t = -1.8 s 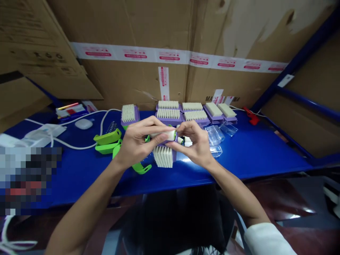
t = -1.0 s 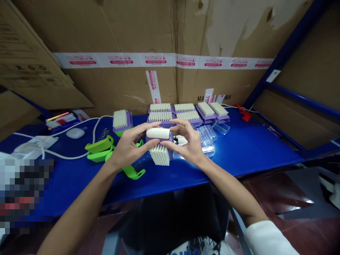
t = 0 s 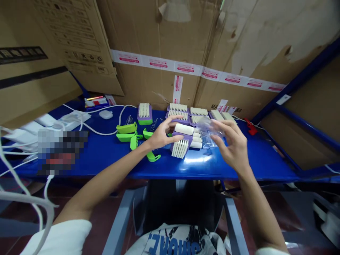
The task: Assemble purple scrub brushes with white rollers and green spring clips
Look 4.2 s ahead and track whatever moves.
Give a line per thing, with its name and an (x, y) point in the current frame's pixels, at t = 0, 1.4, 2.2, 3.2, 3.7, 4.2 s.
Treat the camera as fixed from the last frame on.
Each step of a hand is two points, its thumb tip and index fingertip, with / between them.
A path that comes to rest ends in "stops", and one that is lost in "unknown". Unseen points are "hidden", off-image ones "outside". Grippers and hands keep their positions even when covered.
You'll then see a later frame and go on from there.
purple scrub brush: (181, 145) (130, 92) (154, 105) (160, 115) (160, 118) (160, 118)
purple scrub brush: (178, 115) (178, 115) (178, 115) (178, 115) (178, 115) (181, 102)
left hand: (184, 140)/(184, 118) (128, 69)/(123, 79) (149, 91)/(149, 94) (158, 114)/(152, 110) unknown
right hand: (211, 134)/(209, 121) (152, 121)/(154, 118) (151, 117)/(147, 96) (162, 114)/(165, 106) (176, 122)/(172, 111) (181, 102)/(180, 90)

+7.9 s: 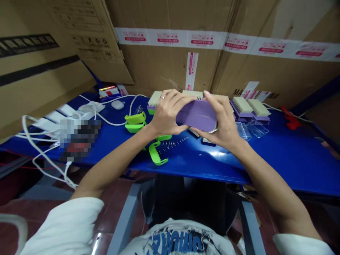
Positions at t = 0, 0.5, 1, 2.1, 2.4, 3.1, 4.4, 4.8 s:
purple scrub brush: (197, 115) (167, 81) (179, 87) (202, 131) (201, 138) (202, 140) stops
green spring clip: (179, 101) (145, 80) (155, 89) hidden hidden hidden hidden hidden
white roller: (194, 132) (193, 128) (199, 117) (222, 103) (230, 99) (211, 118) (202, 122) (204, 122)
left hand: (194, 125)/(196, 102) (169, 86)/(169, 80) (174, 96)/(170, 76) (199, 140)/(210, 103) (201, 143)/(208, 126) (197, 145)/(203, 120) (195, 149)/(201, 127) (197, 147)/(201, 127)
right hand: (192, 129)/(207, 89) (193, 130)/(189, 123) (198, 119)/(194, 110) (207, 117)/(212, 90) (227, 106)/(222, 86) (207, 122)/(201, 114) (198, 122)/(194, 118) (199, 127)/(196, 117)

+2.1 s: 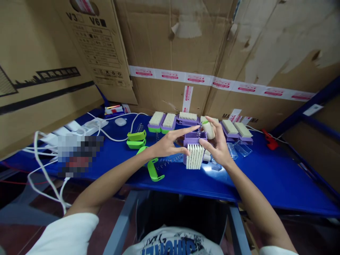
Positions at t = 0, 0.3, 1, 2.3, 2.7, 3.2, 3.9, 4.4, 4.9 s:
purple scrub brush: (194, 152) (194, 157) (194, 158) (191, 159) (192, 159) (189, 157) (186, 157) stops
white roller: (209, 130) (215, 128) (201, 142) (193, 144) (195, 145) (194, 142) (188, 139) (189, 140) (189, 142)
left hand: (192, 159)/(200, 129) (193, 161)/(199, 146) (190, 163)/(196, 141) (188, 166)/(193, 147) (189, 165)/(194, 147) (185, 160)/(198, 134) (188, 142)/(195, 137) (188, 144)/(197, 136) (186, 144)/(197, 140)
right hand: (198, 140)/(202, 119) (213, 132)/(209, 118) (198, 144)/(193, 138) (191, 144)/(188, 140) (191, 148)/(190, 140) (189, 148)/(188, 140) (188, 152)/(198, 138) (190, 149)/(196, 144) (190, 149)/(195, 139)

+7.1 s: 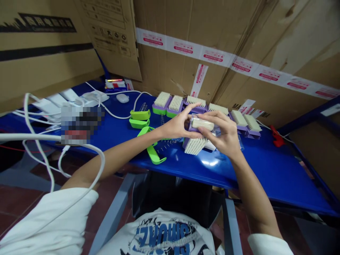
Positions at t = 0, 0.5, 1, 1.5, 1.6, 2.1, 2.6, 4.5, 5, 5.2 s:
purple scrub brush: (196, 141) (199, 137) (215, 106) (200, 100) (202, 104) (198, 105) (187, 109) (191, 111) stops
white roller: (202, 124) (208, 120) (240, 101) (224, 105) (225, 106) hidden hidden hidden hidden hidden
clear plastic cover: (202, 124) (210, 120) (241, 101) (224, 105) (226, 107) hidden hidden hidden hidden hidden
purple scrub brush: (195, 103) (195, 103) (195, 103) (195, 103) (195, 103) (195, 103) (195, 103) (273, 110) (280, 111) (282, 111)
left hand: (201, 137)/(203, 102) (178, 100)/(180, 85) (191, 118)/(197, 105) (185, 95)/(188, 85) (188, 104)/(191, 90) (164, 101)/(156, 87) (166, 109)/(158, 94) unknown
right hand: (199, 127)/(197, 116) (207, 125)/(206, 111) (236, 103)/(249, 91) (204, 118)/(231, 90) (201, 117)/(224, 90) (197, 115)/(209, 97) (185, 119)/(195, 107) (271, 114)/(291, 101) unknown

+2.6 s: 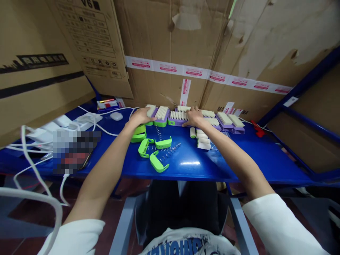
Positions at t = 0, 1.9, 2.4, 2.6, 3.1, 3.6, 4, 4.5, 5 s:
purple scrub brush: (183, 109) (249, 108) (254, 109) (255, 109) (250, 99) (247, 106) (227, 108) (218, 111) (207, 122)
green spring clip: (140, 130) (140, 130) (140, 130) (140, 130) (140, 130) (131, 111) (189, 100) (180, 104) (191, 121)
right hand: (178, 127)/(186, 115) (247, 111)/(259, 99) unknown

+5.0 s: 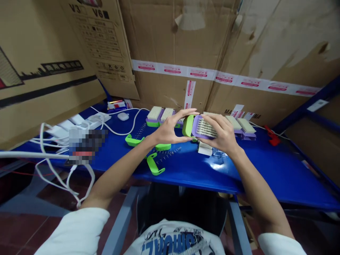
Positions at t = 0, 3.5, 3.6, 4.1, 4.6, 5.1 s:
purple scrub brush: (205, 127) (206, 130) (199, 132) (193, 130) (186, 128) (184, 130)
right hand: (198, 135)/(200, 113) (200, 134)/(197, 121) (200, 135)/(188, 130) (188, 145)/(169, 148) (193, 136)/(188, 126) (191, 141)/(191, 141)

